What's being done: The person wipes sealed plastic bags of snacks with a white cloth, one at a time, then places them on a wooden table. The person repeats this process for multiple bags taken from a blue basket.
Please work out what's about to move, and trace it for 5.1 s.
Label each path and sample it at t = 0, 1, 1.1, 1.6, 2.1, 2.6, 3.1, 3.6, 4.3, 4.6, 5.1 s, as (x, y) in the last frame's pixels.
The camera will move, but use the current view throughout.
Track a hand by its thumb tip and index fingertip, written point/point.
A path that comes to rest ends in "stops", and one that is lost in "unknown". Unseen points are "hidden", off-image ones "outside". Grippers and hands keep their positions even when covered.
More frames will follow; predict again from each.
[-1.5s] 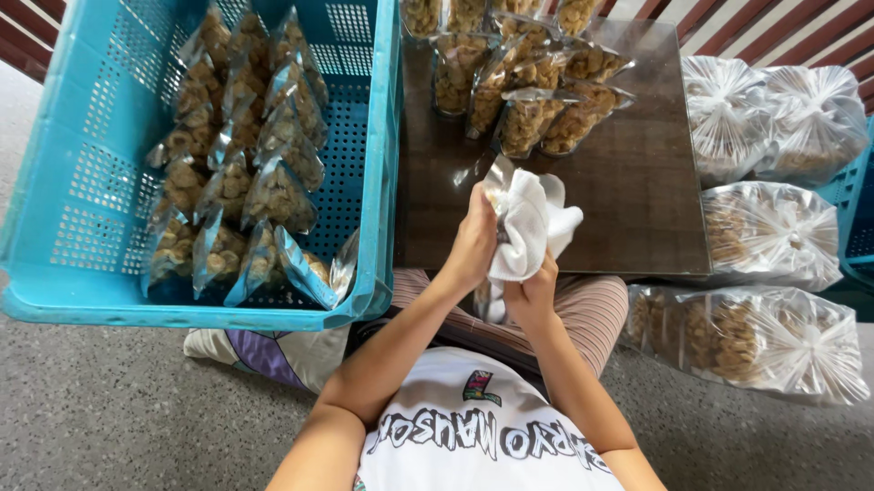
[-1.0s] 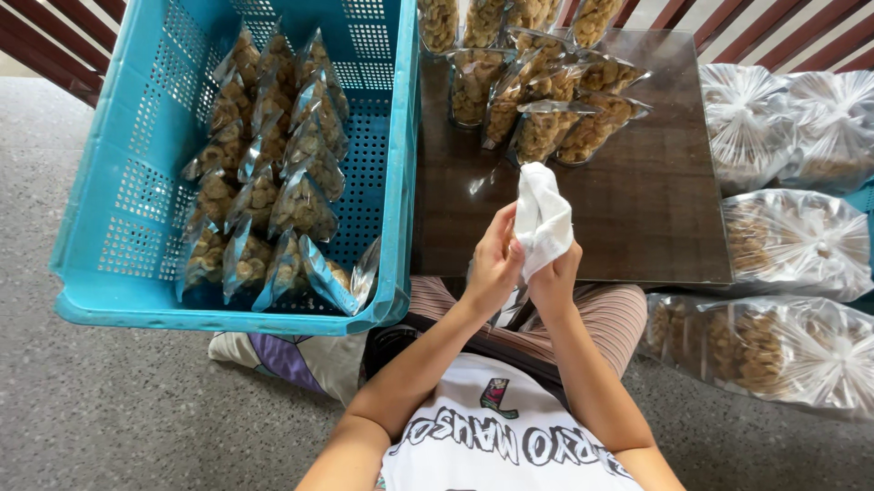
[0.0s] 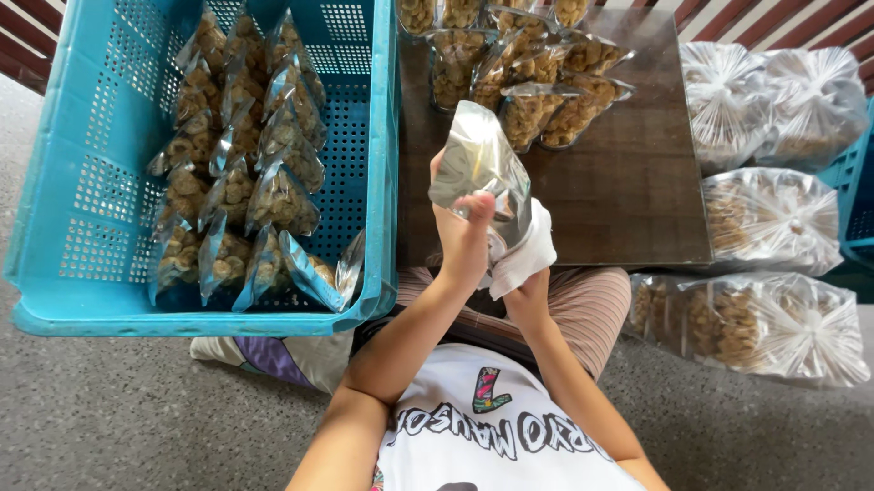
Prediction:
white cloth: (527, 252) (514, 284) (516, 265) (540, 252) (495, 236) (482, 222) (488, 218) (511, 274) (461, 307) (506, 300) (558, 283)
sealed clear snack pouch: (481, 177) (486, 202) (498, 190) (540, 183) (521, 148) (505, 127) (476, 114) stops
sealed clear snack pouch: (311, 273) (311, 273) (311, 273) (311, 273) (311, 273) (311, 273) (311, 273) (311, 273) (311, 273) (313, 284) (273, 150)
left hand: (491, 206)/(469, 160) (461, 182)/(464, 151) (483, 197)/(474, 158) (553, 209)/(514, 167) (526, 140)/(521, 105) (485, 121)/(497, 94) (493, 148)/(475, 135) (495, 265)/(501, 246) (314, 281)/(264, 256) (317, 288)/(291, 245) (227, 276)/(199, 264)
right hand: (495, 270)/(505, 231) (495, 287)/(505, 250) (488, 277)/(497, 242) (531, 203)/(529, 192) (513, 210)/(520, 190) (485, 168)/(518, 130) (490, 163)/(506, 130) (529, 296)/(510, 278) (447, 326)/(442, 299) (441, 324)/(429, 302) (514, 256)/(525, 229)

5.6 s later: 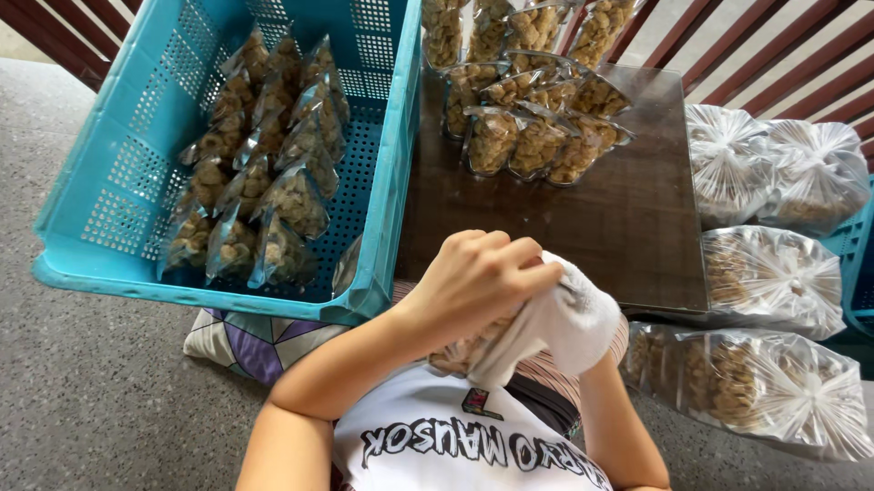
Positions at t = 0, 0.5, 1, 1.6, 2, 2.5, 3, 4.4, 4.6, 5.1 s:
white cloth: (563, 316) (546, 308) (569, 276) (519, 285) (527, 294) (544, 293) (562, 258) (549, 295) (546, 301) (555, 252)
sealed clear snack pouch: (475, 348) (475, 342) (476, 343) (471, 359) (468, 359) (468, 341) (465, 312) (507, 267) (508, 268) (528, 242)
left hand: (542, 283)/(557, 263) (491, 239)/(488, 245) (485, 258)/(484, 253) (464, 270)/(480, 263) (468, 261)/(484, 255) (494, 254)/(507, 240) (474, 242)/(478, 235) (466, 167)/(480, 183) (483, 187)/(475, 171) (527, 265)/(513, 211)
right hand: (551, 283)/(542, 261) (528, 281)/(524, 272) (544, 263)/(559, 235) (487, 277)/(479, 262) (488, 298)/(485, 268) (510, 295)/(503, 250) (551, 258)/(560, 232) (533, 293)/(532, 265) (537, 278)/(527, 255) (549, 249)/(550, 224)

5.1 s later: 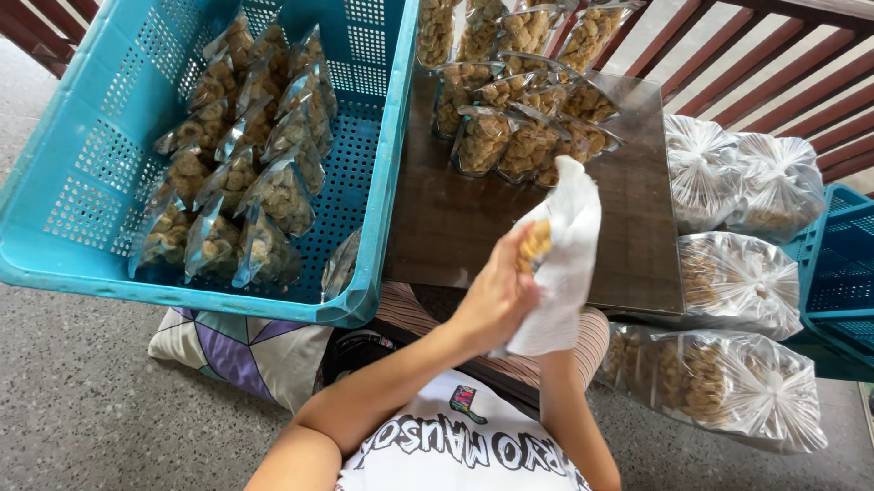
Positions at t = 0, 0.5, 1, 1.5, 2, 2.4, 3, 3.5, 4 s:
white cloth: (563, 259) (529, 319) (556, 311) (545, 253) (510, 272) (501, 258) (510, 263) (524, 249) (434, 200)
sealed clear snack pouch: (535, 248) (532, 195) (539, 206) (534, 229) (545, 194) (528, 181) (586, 150) (565, 149) (565, 149)
left hand: (546, 275)/(526, 218) (533, 224)/(512, 181) (491, 194)/(486, 167) (552, 256)/(525, 208) (546, 182)/(547, 160) (504, 184)/(520, 164) (565, 158)/(567, 119) (593, 196)/(587, 172) (379, 110)/(392, 105)
right hand: (559, 257)/(557, 231) (530, 284)/(553, 260) (550, 301)/(574, 274) (529, 243)/(544, 211) (532, 265)/(535, 247) (522, 243)/(555, 208) (553, 175)/(597, 163) (585, 175)/(580, 170) (499, 221)/(483, 194)

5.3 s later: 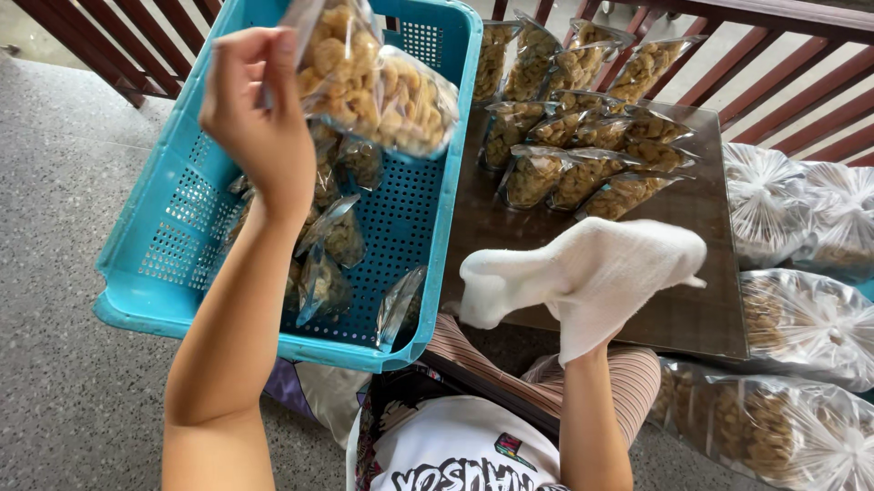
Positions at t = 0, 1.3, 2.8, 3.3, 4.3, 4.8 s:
white cloth: (594, 273) (594, 271) (563, 312) (635, 266) (583, 274) (557, 254)
sealed clear snack pouch: (371, 85) (498, 308) (456, 312) (453, 313) (455, 329) (444, 328)
left hand: (285, 39)/(283, 46) (534, 228)/(529, 240) (530, 203)/(523, 221) (527, 210)/(520, 211) (519, 222)/(511, 216) (514, 212)/(519, 233)
right hand: (631, 264)/(612, 232) (598, 270)/(589, 259) (591, 307)/(580, 269) (630, 312)/(640, 268) (539, 280)/(576, 231) (527, 239)/(546, 208)

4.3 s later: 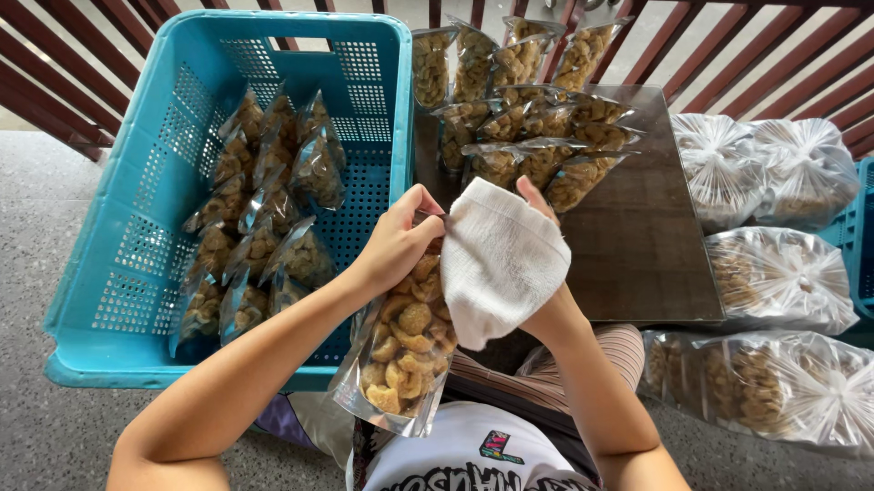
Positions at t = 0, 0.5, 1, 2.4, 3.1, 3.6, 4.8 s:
white cloth: (498, 262) (482, 246) (492, 248) (539, 275) (505, 293) (528, 314) (554, 324)
sealed clear snack pouch: (406, 334) (398, 332) (405, 329) (429, 327) (411, 360) (408, 335) (521, 280)
left hand: (443, 220)/(437, 215) (437, 210)/(449, 231) (440, 211)/(446, 234) (459, 225)/(461, 235) (465, 252)/(466, 255) (456, 219)/(453, 243) (493, 265)/(493, 227)
right hand: (460, 274)/(483, 221) (451, 235)/(465, 203) (452, 256)/(462, 201) (507, 270)/(508, 274) (477, 305)/(477, 295) (500, 304)/(507, 287) (562, 263)/(529, 237)

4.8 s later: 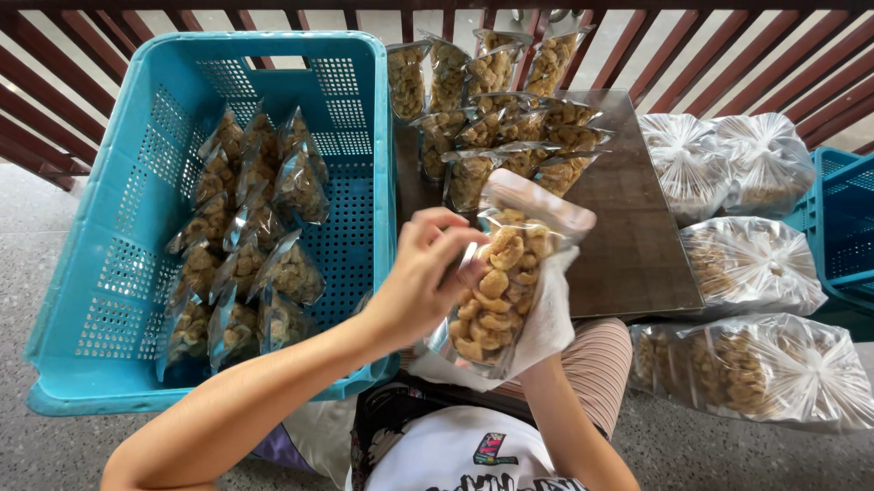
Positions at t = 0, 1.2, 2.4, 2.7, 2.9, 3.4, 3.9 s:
white cloth: (544, 321) (488, 269) (519, 306) (448, 323) (447, 276) (429, 343) (530, 339)
sealed clear snack pouch: (508, 280) (443, 263) (473, 192) (420, 203) (438, 209) (423, 219) (493, 301)
left hand: (479, 267)/(476, 230) (472, 293)/(450, 209) (422, 196)/(401, 155) (407, 200)/(412, 172) (433, 233)/(427, 184) (396, 232)/(384, 165) (439, 304)/(466, 245)
right hand: (547, 260)/(513, 238) (463, 247)/(462, 221) (502, 243)/(482, 210) (442, 280)/(456, 228) (450, 235)/(479, 172) (408, 279)/(451, 224) (536, 301)/(540, 275)

